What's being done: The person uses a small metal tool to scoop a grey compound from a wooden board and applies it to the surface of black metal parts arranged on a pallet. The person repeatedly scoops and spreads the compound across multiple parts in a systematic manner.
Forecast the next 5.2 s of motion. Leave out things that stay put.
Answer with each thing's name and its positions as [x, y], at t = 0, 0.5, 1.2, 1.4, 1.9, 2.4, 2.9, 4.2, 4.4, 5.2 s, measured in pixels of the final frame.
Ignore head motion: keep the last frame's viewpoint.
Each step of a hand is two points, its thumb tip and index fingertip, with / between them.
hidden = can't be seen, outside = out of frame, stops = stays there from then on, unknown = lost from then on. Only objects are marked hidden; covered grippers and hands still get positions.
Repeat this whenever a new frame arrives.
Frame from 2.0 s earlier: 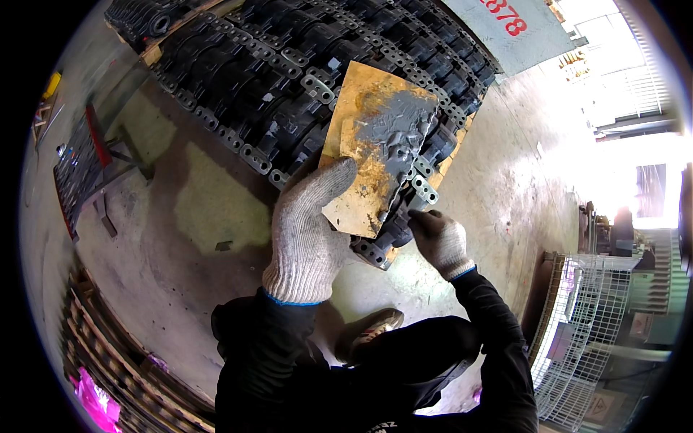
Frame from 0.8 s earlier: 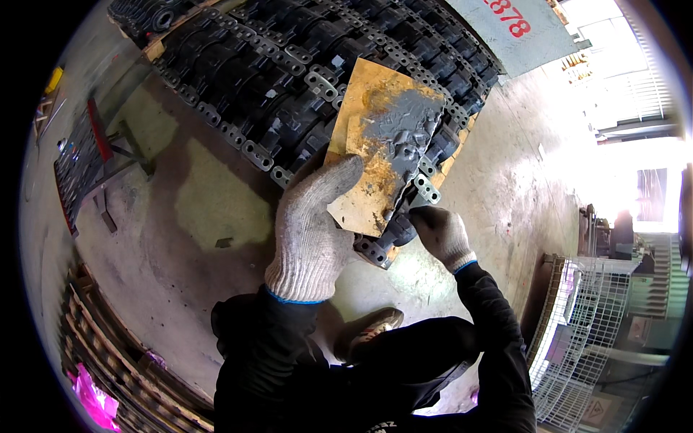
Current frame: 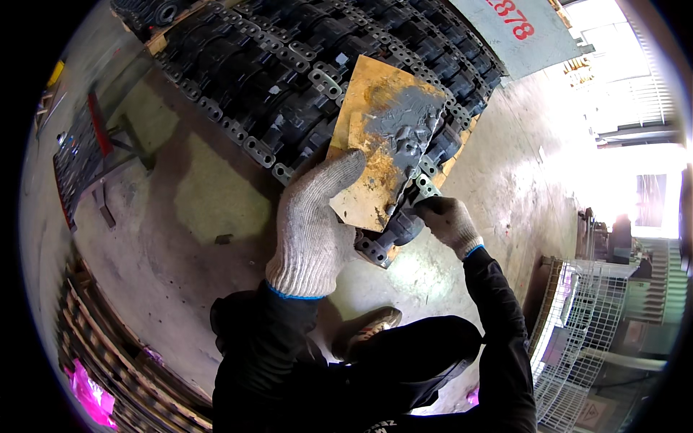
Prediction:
small metal spatula: hidden hidden hidden hidden hidden hidden hidden [409, 247] [412, 243] [421, 231]
right hand: [421, 209]/[419, 207] [421, 200]/[417, 201] [412, 202]/[416, 204] [413, 197]/[419, 201] [419, 195]/[419, 199] [416, 202]/[412, 204] [416, 207]/[410, 204] [419, 242]/[401, 216] [422, 239]/[398, 217] [433, 221]/[403, 201]

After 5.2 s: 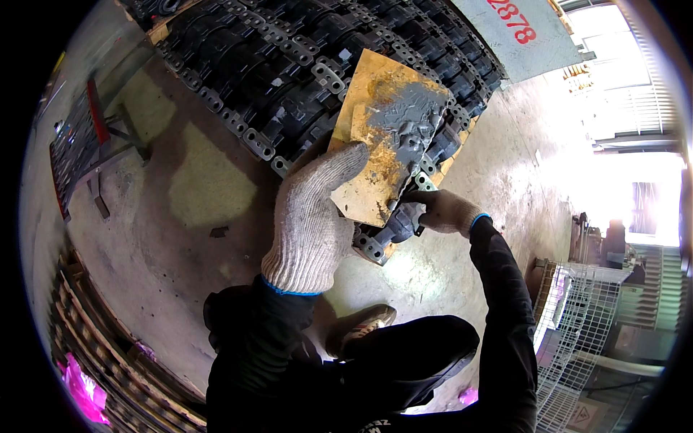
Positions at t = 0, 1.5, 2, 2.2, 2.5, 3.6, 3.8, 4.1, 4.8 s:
wooden board with grey compound: [388, 134] [386, 133] [376, 129] [319, 108] [252, 92] [361, 79] [338, 83] [340, 105] [381, 120]
small metal spatula: [419, 229] [415, 248] [424, 246] [446, 241] [472, 225] [465, 148] [477, 148] [478, 176] [464, 214]
left hand: [348, 145]/[365, 139] [353, 149]/[370, 136] [338, 140]/[353, 127] [282, 127]/[300, 106] [221, 123]/[236, 93] [327, 106]/[338, 88] [302, 109]/[317, 94] [304, 117]/[322, 108] [342, 137]/[356, 126]
right hand: [430, 219]/[402, 199] [425, 243]/[407, 207] [433, 240]/[421, 202] [459, 240]/[458, 212] [480, 232]/[474, 221] [479, 172]/[473, 152] [492, 177]/[487, 158] [498, 201]/[493, 183] [464, 246]/[474, 227]

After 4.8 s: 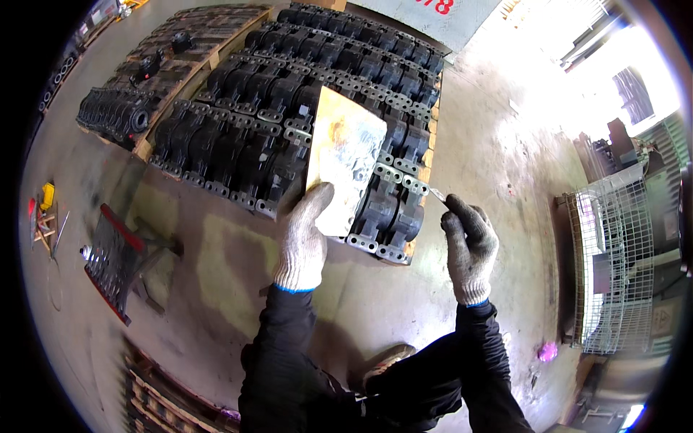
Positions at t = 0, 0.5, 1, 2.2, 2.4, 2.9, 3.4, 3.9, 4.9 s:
wooden board with grey compound: [344, 159] [334, 169] [307, 162] [274, 148] [326, 158] [349, 161] stops
small metal spatula: [439, 196] [434, 196] [398, 195] [413, 163] [394, 175] [386, 184] [382, 187] [380, 186] [386, 190]
left hand: [323, 185]/[330, 171] [310, 196]/[312, 178] [288, 189]/[291, 169] [259, 178]/[264, 157] [306, 185]/[309, 163] [329, 191]/[333, 165] stops
right hand: [450, 220]/[452, 202] [440, 208]/[435, 207] [395, 201]/[397, 199] [424, 186]/[424, 166] [407, 197]/[407, 175] [402, 206]/[400, 187] [398, 207]/[396, 189] [396, 206]/[394, 189] [404, 199]/[390, 192]

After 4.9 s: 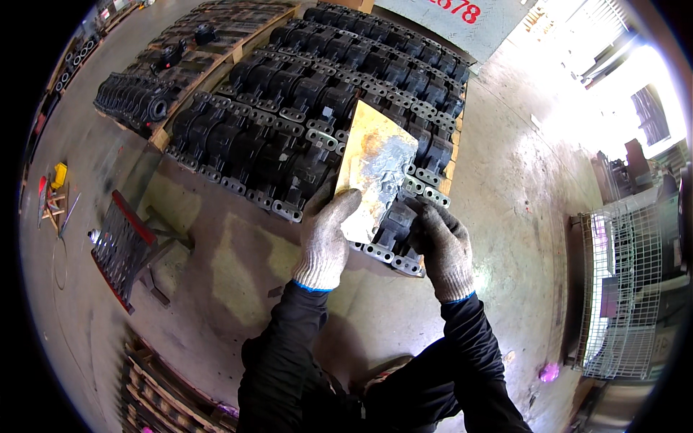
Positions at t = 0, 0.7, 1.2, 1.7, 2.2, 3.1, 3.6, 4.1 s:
wooden board with grey compound: [375, 170] [361, 162] [353, 157] [348, 155] [349, 156] stops
small metal spatula: [410, 200] [410, 213] [395, 236] stops
left hand: [353, 194]/[356, 175] [338, 181]/[349, 169] [329, 177]/[339, 161] stops
right hand: [428, 211]/[413, 203] [420, 227]/[414, 217] [399, 253]/[400, 240] stops

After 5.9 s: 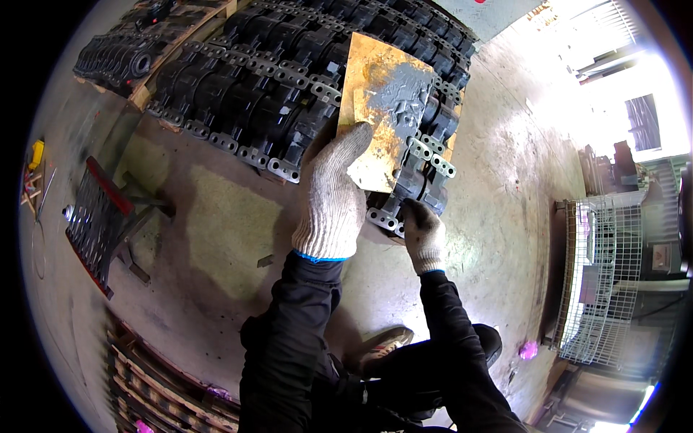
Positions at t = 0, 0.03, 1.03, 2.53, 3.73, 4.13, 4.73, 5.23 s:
wooden board with grey compound: [384, 109] [383, 109] [388, 111] [383, 110] [283, 90] [276, 87] [313, 93] [290, 133]
left hand: [357, 130]/[363, 115] [357, 129]/[363, 115] [361, 132]/[367, 117] [356, 130]/[362, 115] [254, 118]/[265, 97] [247, 118]/[260, 99] [274, 127]/[282, 106] [267, 175]/[270, 154]
right hand: [407, 212]/[407, 205] [407, 212]/[406, 206] [395, 226]/[395, 220] [405, 231]/[407, 224] [404, 256]/[402, 249] [397, 267]/[389, 254] [370, 292]/[364, 281] [354, 297]/[354, 294]

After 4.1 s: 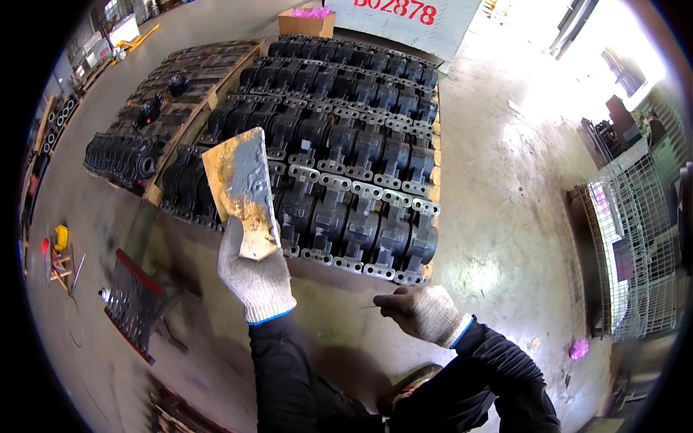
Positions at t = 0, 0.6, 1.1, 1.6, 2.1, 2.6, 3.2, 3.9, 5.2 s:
wooden board with grey compound: [244, 192] [271, 189] [266, 223] [282, 409] outside [70, 295] [95, 248] [109, 246] [117, 170]
small metal spatula: [370, 306] hidden hidden hidden [480, 427] [385, 414] [300, 322] [272, 331] hidden
left hand: [227, 222]/[236, 202] [246, 226]/[252, 206] [252, 261]/[255, 243] outside unknown
right hand: [391, 314]/[383, 303] [375, 339]/[369, 330] [363, 346]/[364, 343] [413, 380]/[407, 368] [487, 427]/[479, 427] [396, 421]/[391, 417] [311, 337]/[308, 332] [277, 341]/[281, 339] [236, 249]/[233, 252]

